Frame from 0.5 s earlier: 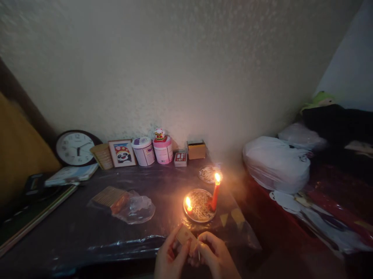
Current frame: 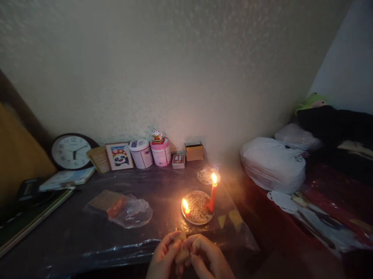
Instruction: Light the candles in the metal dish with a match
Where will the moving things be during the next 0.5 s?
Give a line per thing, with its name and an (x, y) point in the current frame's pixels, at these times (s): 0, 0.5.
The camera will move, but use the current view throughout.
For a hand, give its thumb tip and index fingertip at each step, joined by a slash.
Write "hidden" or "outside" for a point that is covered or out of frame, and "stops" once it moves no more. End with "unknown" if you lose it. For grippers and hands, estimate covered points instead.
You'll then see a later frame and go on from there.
small brown matchbox: (182, 249) (188, 241)
wooden matchstick: (196, 248) (197, 241)
left hand: (183, 237)/(182, 234) (190, 251)/(188, 236)
right hand: (189, 252)/(191, 263) (197, 240)/(194, 245)

